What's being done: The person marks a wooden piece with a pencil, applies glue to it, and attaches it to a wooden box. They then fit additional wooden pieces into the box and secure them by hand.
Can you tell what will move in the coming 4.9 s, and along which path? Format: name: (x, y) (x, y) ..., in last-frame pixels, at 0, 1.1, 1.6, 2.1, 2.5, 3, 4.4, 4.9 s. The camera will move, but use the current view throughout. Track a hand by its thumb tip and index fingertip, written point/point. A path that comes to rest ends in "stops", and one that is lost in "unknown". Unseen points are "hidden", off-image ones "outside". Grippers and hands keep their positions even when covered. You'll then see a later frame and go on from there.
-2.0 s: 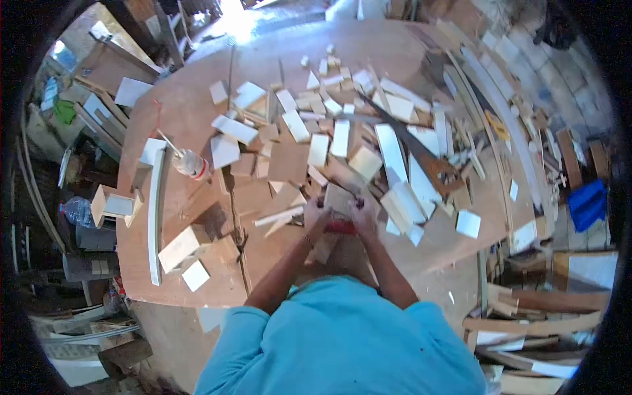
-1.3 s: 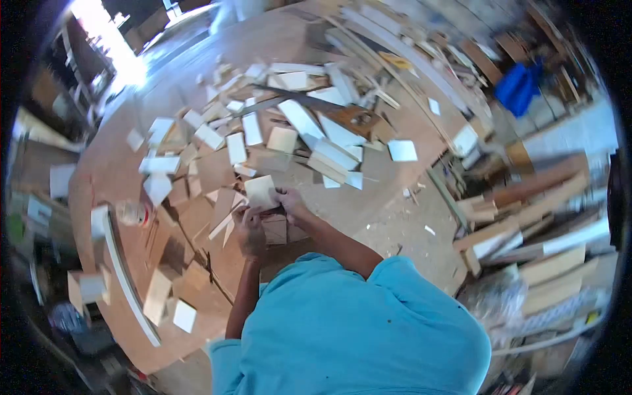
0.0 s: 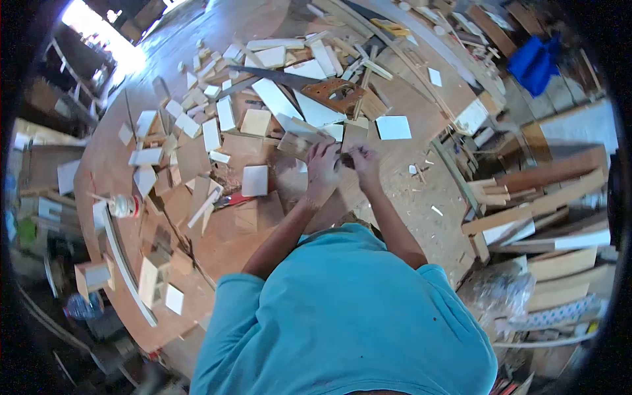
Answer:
larger white rectangular panel: (393, 127) (388, 127) (389, 133) (316, 153) (237, 253) (207, 303) (228, 228) (228, 221)
long pale plywood board: (205, 197) (205, 197) (205, 197) (205, 197) (205, 197) (205, 197) (204, 192) (209, 169)
narrow white wood strip: (204, 207) (204, 207) (204, 207) (204, 207) (204, 207) (204, 207) (199, 212) (192, 221)
left hand: (337, 160)/(338, 144) (379, 132)/(374, 126) (384, 142)/(380, 139) (305, 172)/(301, 172) (223, 274)/(224, 268) (208, 322)/(209, 319) (211, 236)/(208, 228) (210, 229)/(205, 218)
right hand: (349, 148)/(346, 149) (389, 122)/(393, 114) (401, 125)/(401, 120) (330, 142)/(329, 136) (242, 230)/(239, 231) (207, 300)/(203, 295) (211, 191)/(215, 182) (212, 160)/(215, 157)

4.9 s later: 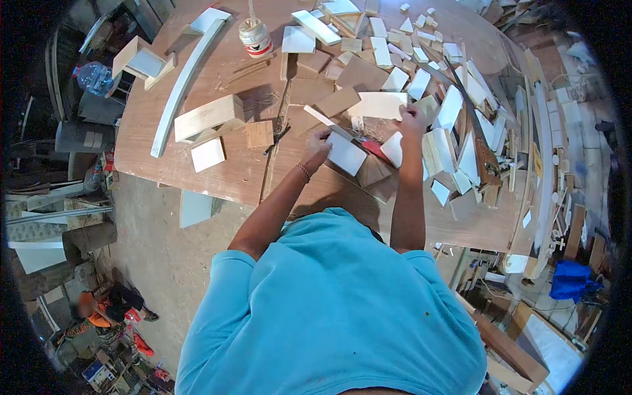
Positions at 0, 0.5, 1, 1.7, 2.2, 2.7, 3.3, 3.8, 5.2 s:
larger white rectangular panel: (346, 153) (346, 156) (348, 161) (328, 159) (340, 144) (335, 123) (332, 132) (320, 167) (285, 160)
long pale plywood board: (378, 105) (386, 102) (358, 120) stops
large brown plywood square: (362, 75) (362, 75) (362, 75) (361, 76) (357, 58) (359, 40) stops
small white rectangular wood piece: hidden hidden hidden hidden (354, 92) (354, 92) (354, 92) (354, 92) (332, 71)
left hand: (330, 143)/(332, 131) (329, 150)/(329, 139) (335, 147)/(337, 143) (313, 144)/(314, 142) (325, 130)/(327, 127) (319, 110)/(321, 108) (319, 115)/(318, 113) (314, 150)/(312, 143) (266, 142)/(269, 138)
right hand: (398, 107)/(400, 107) (413, 113)/(413, 112) (387, 131)/(392, 129) (367, 89)/(370, 91) (371, 60)/(371, 62) (360, 54)/(372, 45) (340, 125)/(339, 119) (357, 167)/(359, 150) (340, 78)/(345, 71)

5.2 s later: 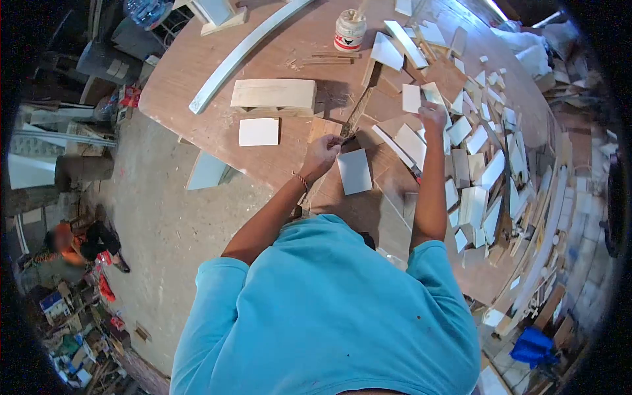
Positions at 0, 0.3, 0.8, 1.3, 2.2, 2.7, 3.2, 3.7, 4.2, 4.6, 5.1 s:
small white rectangular wood piece: (412, 98) (349, 122) (312, 133) (304, 132) (353, 121) (385, 139) stops
small brown plywood square: (325, 130) (325, 130) (325, 130) (325, 130) (325, 130) (324, 133) (302, 128) (281, 116) (284, 114) (288, 114) (293, 114)
left hand: (338, 147)/(339, 142) (332, 130)/(332, 123) (300, 136)/(305, 134) (295, 132)/(296, 128) (293, 138)/(294, 138) (304, 140)/(306, 133) (287, 135)/(288, 129) (264, 128)/(266, 117) (267, 125)/(270, 111) (272, 121)/(274, 110) (276, 125)/(280, 111)
right hand: (418, 108)/(424, 103) (360, 135)/(361, 125) (312, 138)/(317, 135) (306, 129)/(311, 122) (359, 133)/(359, 131) (347, 140)/(355, 136) (314, 140)/(318, 131) (291, 129)/(297, 117) (292, 129)/(299, 114) (292, 130)/(302, 119) (298, 129)/(310, 115)

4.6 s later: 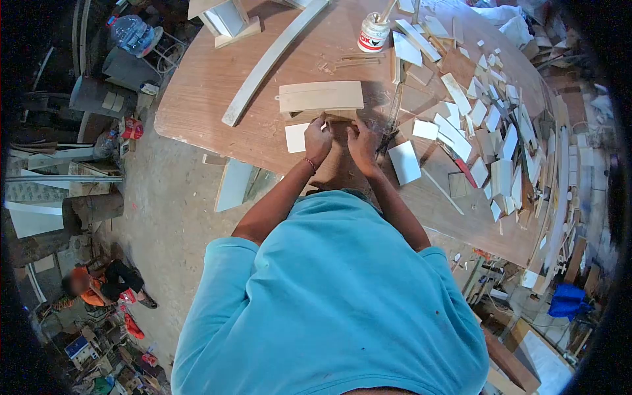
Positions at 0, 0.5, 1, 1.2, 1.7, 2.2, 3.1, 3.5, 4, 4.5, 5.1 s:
left hand: (327, 123)/(325, 113) (330, 126)/(329, 113) (332, 128)/(330, 112) (331, 127)/(330, 110) (331, 126)/(329, 112) (332, 123)/(330, 112) (333, 109)/(329, 114) stops
right hand: (348, 129)/(355, 118) (352, 129)/(361, 114) (354, 130)/(364, 115) (354, 129)/(364, 114) (355, 129)/(362, 115) (359, 125)/(365, 113) (362, 120)/(363, 112) (362, 112)/(365, 109) (364, 113)/(366, 115) stops

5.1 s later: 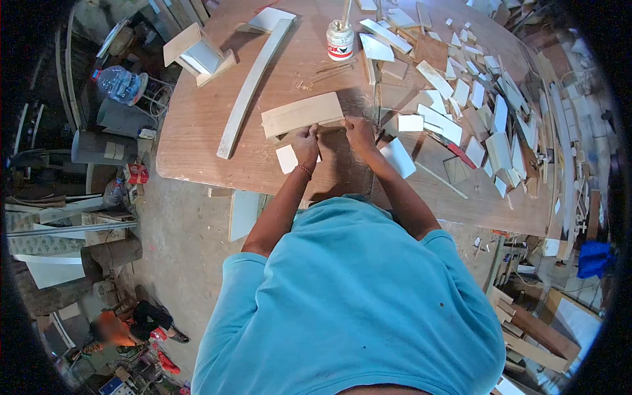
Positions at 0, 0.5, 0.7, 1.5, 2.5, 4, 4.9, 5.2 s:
white panel with brown back: (289, 157) (289, 157) (299, 155) (303, 154) (301, 168) (289, 145) (288, 142) (290, 139)
left hand: (313, 125)/(315, 128) (304, 134)/(304, 131) (298, 149)/(282, 142) (303, 169)/(284, 149) (295, 174)/(295, 175) (275, 150)/(273, 147) stops

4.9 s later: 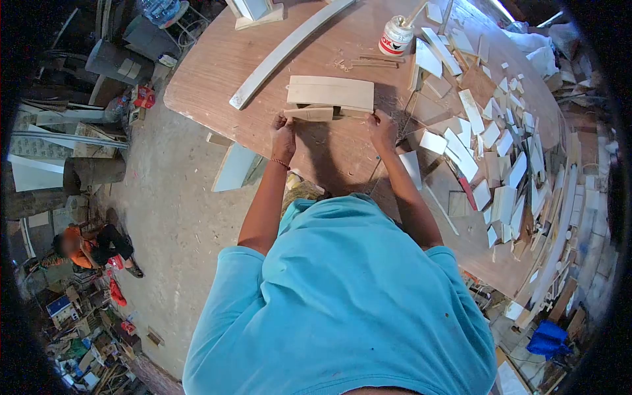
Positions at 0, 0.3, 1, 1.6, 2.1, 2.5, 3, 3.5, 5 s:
left hand: (292, 117)/(291, 114) (292, 112)/(291, 111) (298, 106)/(295, 109) (297, 111)/(294, 113) (297, 111)/(298, 113) (301, 113)/(297, 113) (297, 107)/(293, 106) (299, 100)/(289, 105) (294, 109)/(293, 105)

